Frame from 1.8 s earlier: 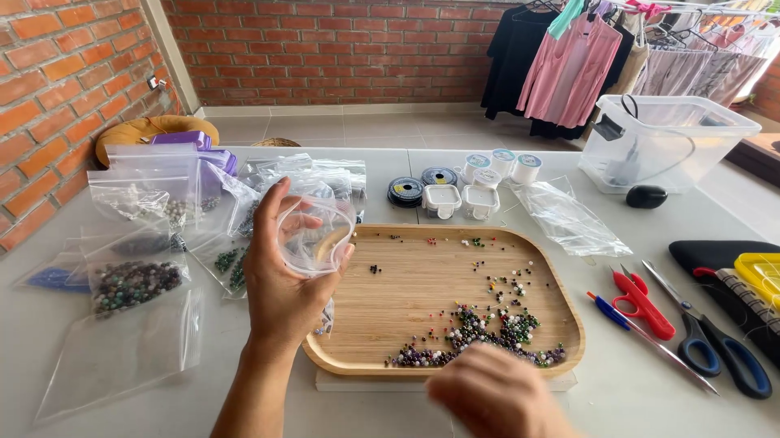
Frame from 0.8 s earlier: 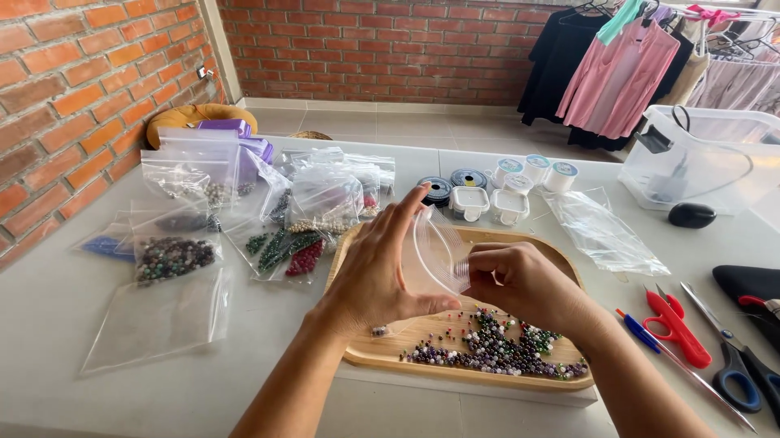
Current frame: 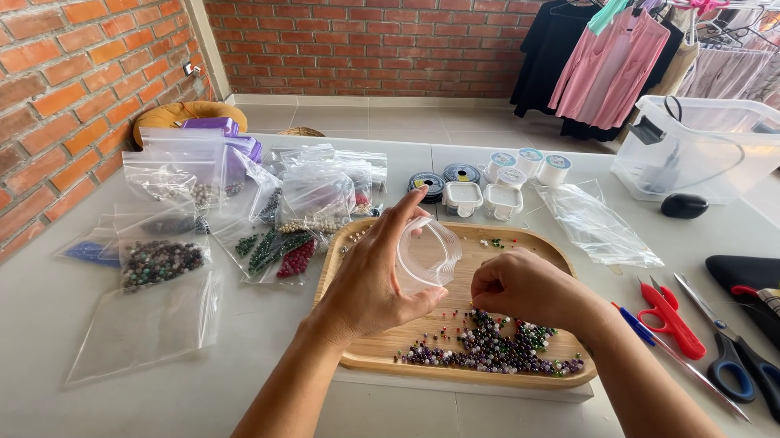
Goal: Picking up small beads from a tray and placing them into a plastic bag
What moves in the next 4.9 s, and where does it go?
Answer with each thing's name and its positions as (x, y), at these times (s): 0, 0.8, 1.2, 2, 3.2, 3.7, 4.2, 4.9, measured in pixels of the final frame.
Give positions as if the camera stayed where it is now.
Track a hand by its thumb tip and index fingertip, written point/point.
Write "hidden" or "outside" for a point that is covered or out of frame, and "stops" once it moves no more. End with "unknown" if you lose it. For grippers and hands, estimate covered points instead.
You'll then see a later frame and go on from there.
small clear zip bag with a few purple beads: (425, 257) (431, 264) (439, 274) (437, 275) (435, 274) (436, 280) (421, 262) (414, 258)
left hand: (440, 295)/(421, 188) (444, 298)/(434, 201) (455, 310)/(455, 220) (449, 308)/(451, 221) (449, 307)/(449, 223) (451, 309)/(454, 226) (437, 292)/(433, 206) (433, 288)/(423, 206)
right hand: (485, 305)/(486, 312) (481, 309)/(485, 312) (461, 268)/(455, 272) (468, 316)/(486, 321) (471, 315)/(479, 319) (459, 277)/(459, 278) (455, 330)/(461, 332) (461, 299)/(462, 306)

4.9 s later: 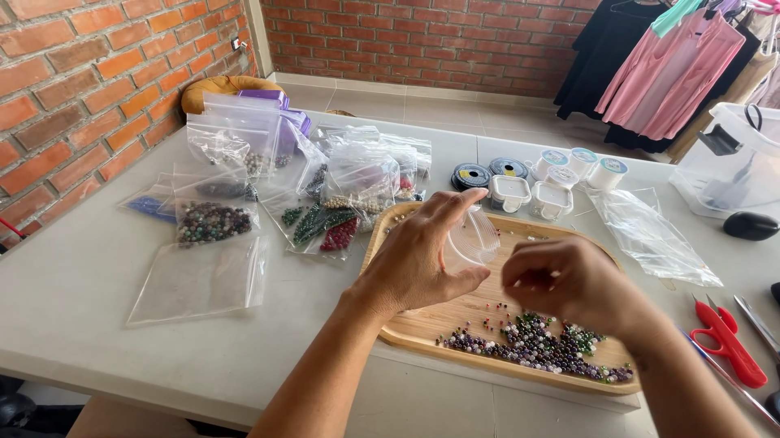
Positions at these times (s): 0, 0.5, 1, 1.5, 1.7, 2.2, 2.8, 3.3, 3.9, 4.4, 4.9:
small clear zip bag with a few purple beads: (469, 243) (462, 237) (460, 236) (460, 247) (466, 251) (456, 232) (454, 233) (455, 233) (459, 233) (429, 220) (431, 219)
few small pearl-white beads: hidden hidden hidden (558, 265) (548, 245) hidden hidden hidden (560, 279) (556, 295) hidden
left hand: (485, 276)/(484, 192) (476, 271)/(463, 169) (472, 266)/(465, 176) (468, 279)/(478, 194) (473, 289)/(487, 199) (463, 263)/(468, 179) (463, 261)/(467, 180) (465, 265)/(469, 182) (470, 266)/(474, 176) (444, 233)/(432, 148) (445, 237)/(436, 152)
right hand: (509, 291)/(510, 298) (519, 303)/(516, 300) (469, 325)/(467, 331) (510, 275)/(510, 284) (496, 253)/(495, 252) (465, 325)/(473, 332) (442, 330)/(442, 331) (478, 299)/(483, 308) (521, 287)/(521, 285) (512, 306)/(513, 305) (502, 305)/(498, 308)

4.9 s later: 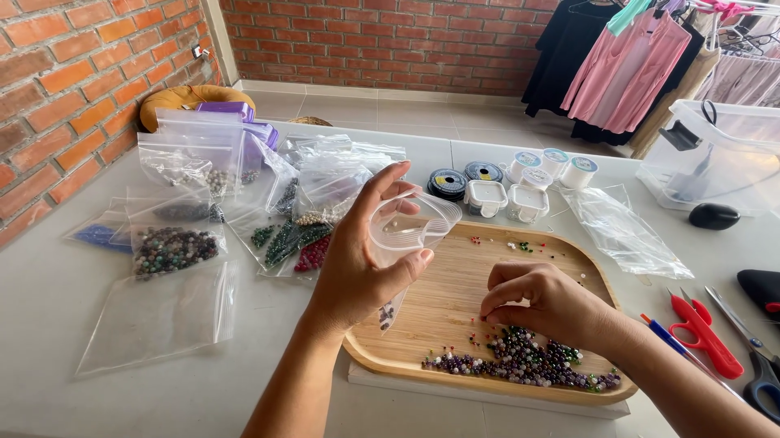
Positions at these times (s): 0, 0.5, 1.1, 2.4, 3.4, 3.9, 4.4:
right hand: (486, 316)/(482, 319) (452, 285)/(456, 291) (442, 226)/(449, 231) (442, 269)/(417, 262) (449, 236)/(449, 243) (435, 260)/(424, 262) (434, 263)/(425, 266)

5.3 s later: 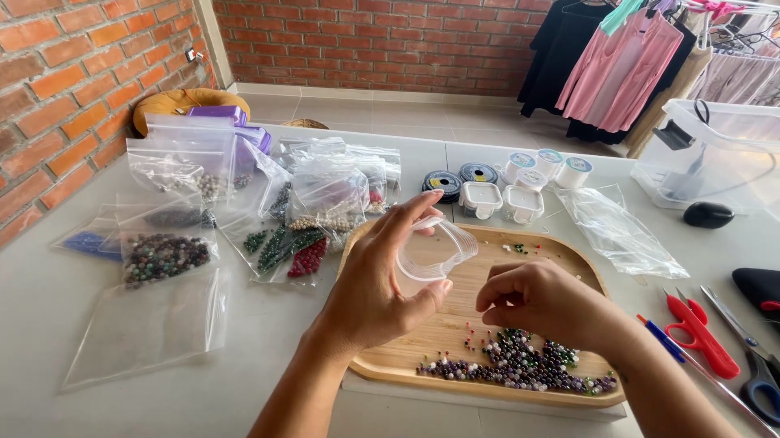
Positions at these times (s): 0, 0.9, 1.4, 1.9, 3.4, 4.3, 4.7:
small clear zip bag with a few purple beads: (430, 254) (391, 239) (389, 239) (396, 244) (385, 240) (334, 217) (337, 221)
left hand: (443, 284)/(440, 195) (407, 253)/(389, 173) (406, 256)/(391, 170) (412, 258)/(396, 173) (401, 254)/(383, 168) (354, 223)/(309, 145) (356, 224)/(315, 148)
right hand: (484, 318)/(481, 316) (472, 322)/(470, 327) (472, 254)/(469, 255) (471, 351)/(473, 342) (479, 241)/(476, 249) (460, 334)/(469, 337) (436, 290)/(443, 293)

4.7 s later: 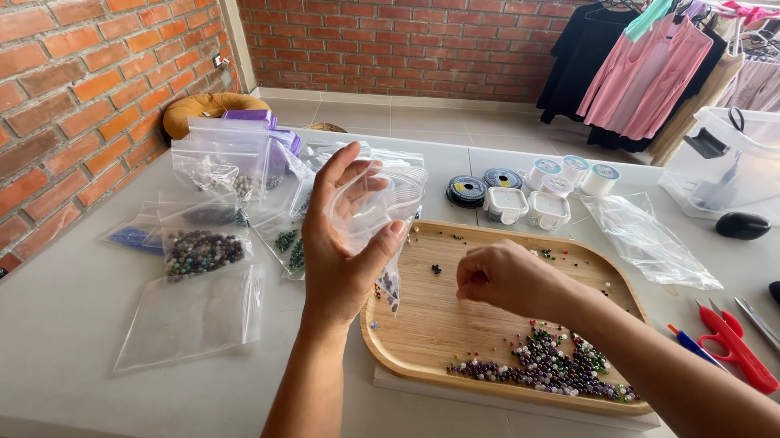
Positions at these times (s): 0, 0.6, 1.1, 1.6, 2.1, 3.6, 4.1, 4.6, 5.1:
small clear zip bag with a few purple beads: (378, 221) (385, 225) (367, 214) (374, 218) (374, 219) (339, 212) stops
left hand: (396, 224)/(359, 151) (404, 230)/(370, 154) (382, 219)/(341, 145) (390, 225)/(351, 150) (393, 225)/(354, 151) (355, 211)/(308, 144) (359, 214)/(312, 146) stops
right hand: (462, 293)/(470, 296) (471, 294)/(476, 296) (492, 346)/(498, 352) (532, 386)/(509, 347) (512, 403)/(487, 354) (401, 288)/(386, 286) (472, 343)/(451, 349) (448, 322)/(419, 325) (400, 274)/(386, 274)

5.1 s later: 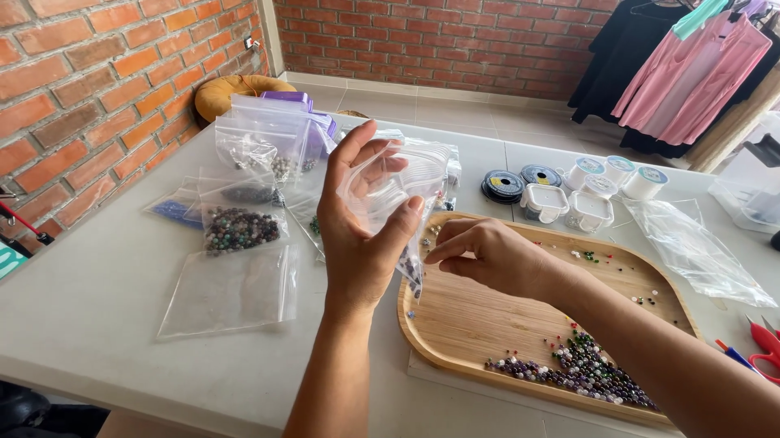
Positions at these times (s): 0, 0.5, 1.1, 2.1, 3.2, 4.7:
right hand: (438, 265)/(422, 264) (490, 356)/(498, 351) (488, 352)/(496, 350) (494, 365)/(504, 357) (484, 354)/(488, 357) (450, 336)/(468, 325)

